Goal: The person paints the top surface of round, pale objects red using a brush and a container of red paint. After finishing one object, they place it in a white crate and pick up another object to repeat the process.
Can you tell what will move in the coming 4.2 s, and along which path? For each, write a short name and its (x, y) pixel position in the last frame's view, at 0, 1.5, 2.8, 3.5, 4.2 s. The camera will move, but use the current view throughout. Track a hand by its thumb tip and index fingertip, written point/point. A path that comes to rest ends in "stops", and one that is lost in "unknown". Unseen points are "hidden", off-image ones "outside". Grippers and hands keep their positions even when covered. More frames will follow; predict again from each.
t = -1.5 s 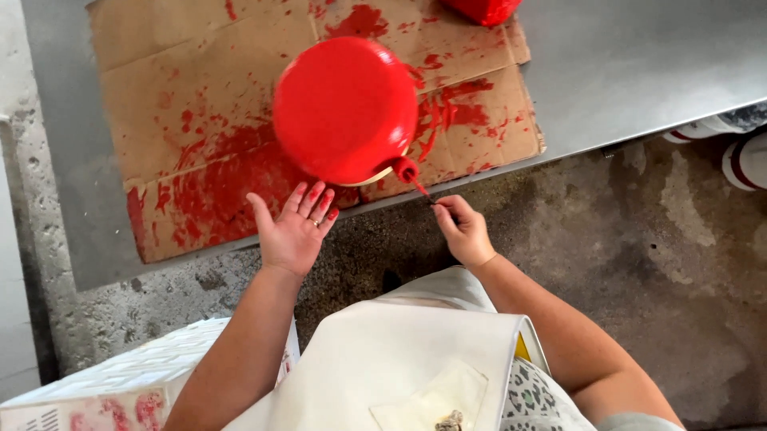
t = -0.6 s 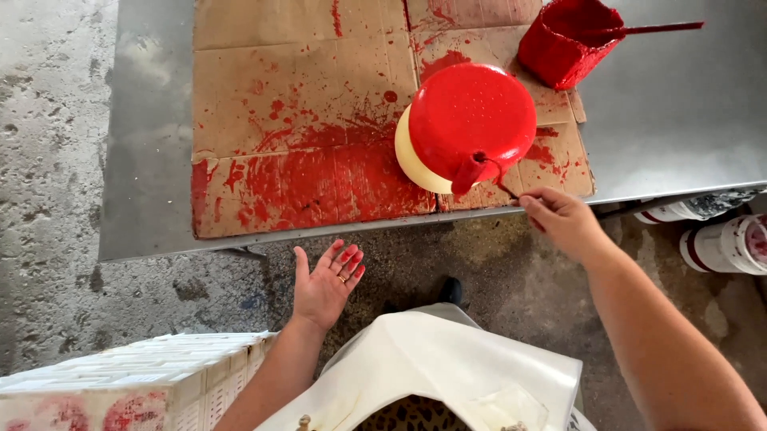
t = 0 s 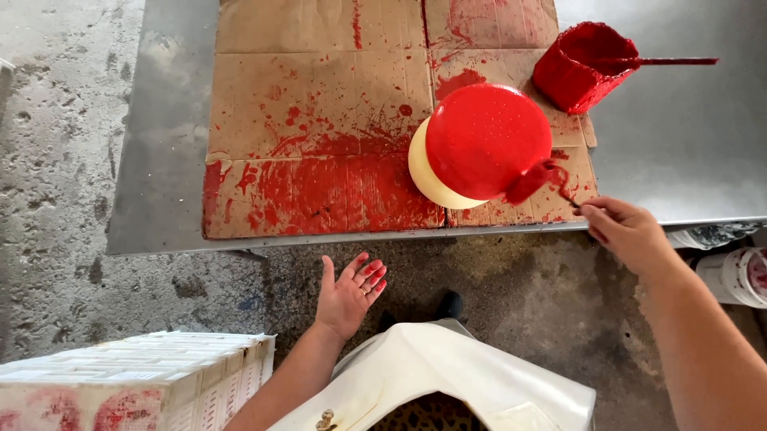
small paint roller: (545, 182) (548, 188) (564, 181) (558, 181) (582, 94)
left hand: (323, 259)/(368, 256) (404, 197)/(434, 203) (421, 181)/(453, 194) (424, 188)/(457, 194) (442, 190)/(464, 195)
right hand: (582, 210)/(574, 215) (583, 204)/(578, 200) (600, 202)/(589, 203) (595, 185)/(583, 191) (607, 118)/(598, 128)

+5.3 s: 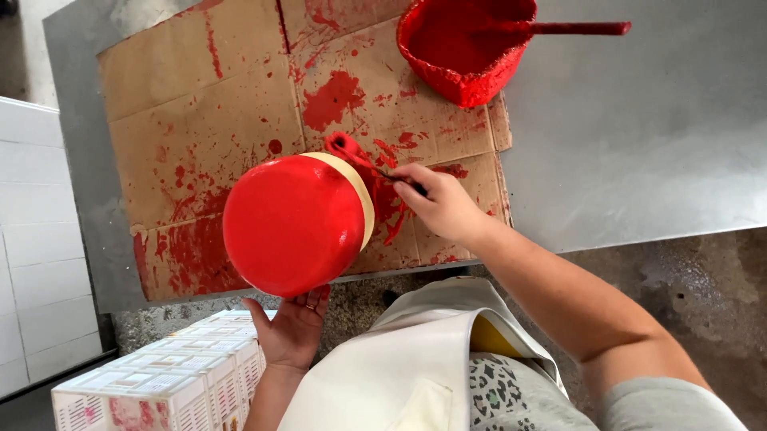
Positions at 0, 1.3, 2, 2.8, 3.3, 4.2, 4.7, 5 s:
red-coated cheese wheel: (292, 224) (292, 224) (292, 224) (292, 224) (292, 224) (296, 222) (227, 308) (187, 395)
small paint roller: (362, 159) (463, 72) (468, 79) (447, 79) (439, 87) (407, 100) hidden hidden
left hand: (242, 300)/(297, 276) (237, 316)/(293, 287) (230, 319)/(288, 289) (237, 317)/(292, 289) (232, 316)/(285, 287) (192, 294)/(246, 256) (178, 358)/(228, 312) outside/(204, 396)
right hand: (400, 189)/(393, 184) (468, 130)/(476, 110) (466, 136)/(478, 117) (458, 126)/(466, 119) (450, 133)/(462, 119) (322, 123)/(338, 161) unknown

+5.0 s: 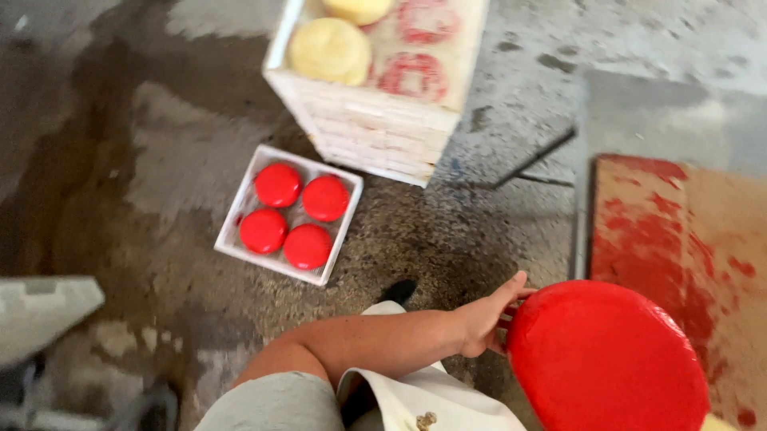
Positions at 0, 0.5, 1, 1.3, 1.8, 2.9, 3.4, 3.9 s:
red-coated cheese wheel: (606, 359) (455, 283) (407, 186) (418, 113) (415, 37) (412, 60) stops
pale cheese wheel: (328, 53) (328, 53) (328, 53) (328, 53) (328, 53) (328, 53) (331, 47) outside
left hand: (521, 272)/(540, 295) (348, 250)/(390, 252) (309, 141)/(347, 154) (332, 79)/(363, 92) (357, 34)/(376, 52) (349, 28)/(357, 69) (294, 9)/(292, 46) outside

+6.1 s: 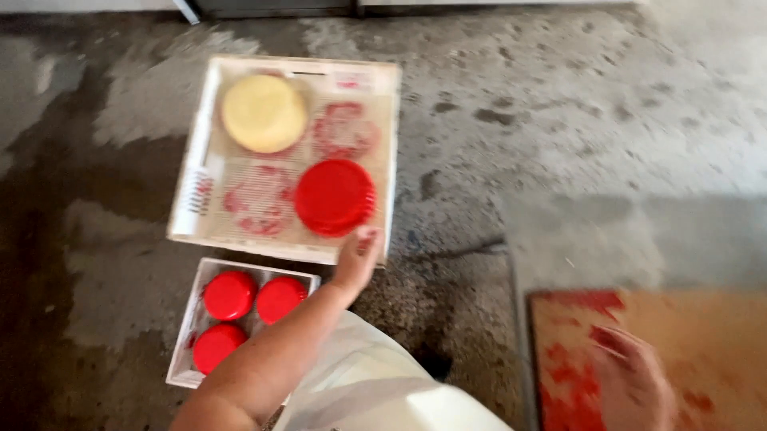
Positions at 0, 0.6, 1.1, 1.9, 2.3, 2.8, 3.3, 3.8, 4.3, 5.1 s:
red-coated cheese wheel: (334, 196) (341, 199) (341, 201) (273, 298) (234, 354) (266, 342) (257, 344) (254, 348) (245, 343) (245, 343)
white plastic crate: (291, 158) (311, 161) (307, 161) (211, 328) (174, 411) (224, 382) (212, 377) (209, 381) (213, 382) (178, 388)
left hand: (381, 239)/(382, 238) (200, 116)/(211, 143) (189, 132)/(209, 165) outside outside outside outside outside outside outside
right hand: (591, 339)/(597, 318) (385, 133)/(393, 156) (397, 131)/(392, 160) (237, 207)/(259, 221) (199, 289)/(210, 291) (239, 295)/(249, 293) (246, 289)/(255, 288) (248, 295)/(251, 279) (340, 339)/(326, 320) (333, 383)/(323, 362)

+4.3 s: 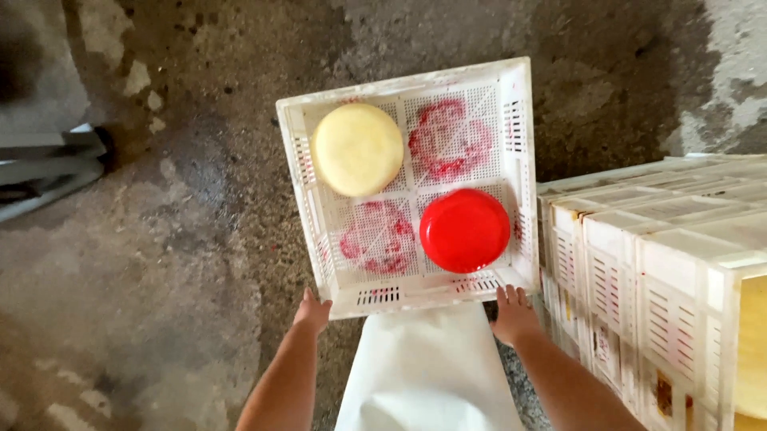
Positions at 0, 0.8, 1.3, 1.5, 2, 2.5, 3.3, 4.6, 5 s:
left hand: (335, 295)/(313, 289) (296, 340)/(274, 324) (396, 259)/(391, 247) (456, 287)/(448, 271) outside/(391, 416) outside outside outside outside
right hand: (489, 312)/(500, 282) (466, 354)/(475, 322) outside outside outside outside outside outside outside

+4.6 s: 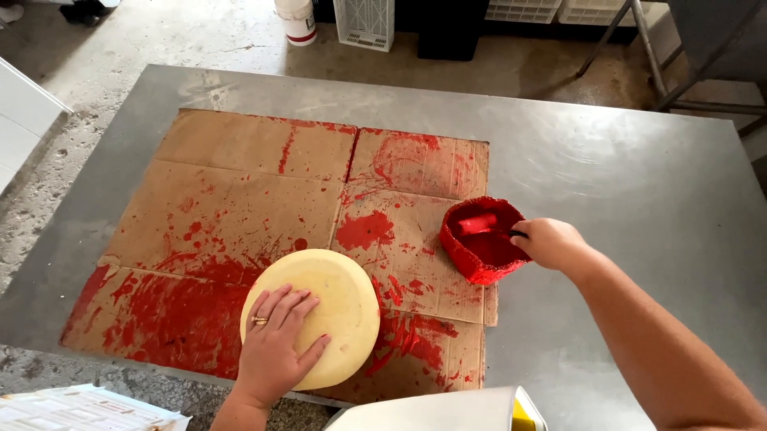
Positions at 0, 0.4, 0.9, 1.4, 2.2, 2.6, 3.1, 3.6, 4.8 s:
small paint roller: (485, 226) (499, 217) (510, 219) (511, 223) (514, 231) (516, 228) (512, 231) (497, 227) (331, 271)
pale cheese wheel: (310, 317) (310, 317) (309, 315) (284, 301) (292, 308) (302, 316) (302, 318) (304, 318) (293, 318)
left hand: (325, 336)/(316, 300) (324, 337)/(313, 301) (366, 383)/(367, 342) (263, 372)/(291, 358) (249, 324)/(238, 319) (264, 364)/(259, 358) (259, 373)/(258, 357) (260, 383)/(258, 365) (203, 404)/(215, 388)
right hand: (517, 235)/(515, 240) (535, 247)/(526, 244) (539, 262)/(529, 259) (537, 265)/(523, 263) (540, 270)/(529, 267) (533, 267)/(524, 270) (522, 268)/(511, 277) (508, 273)/(498, 291) (347, 314)/(350, 306)

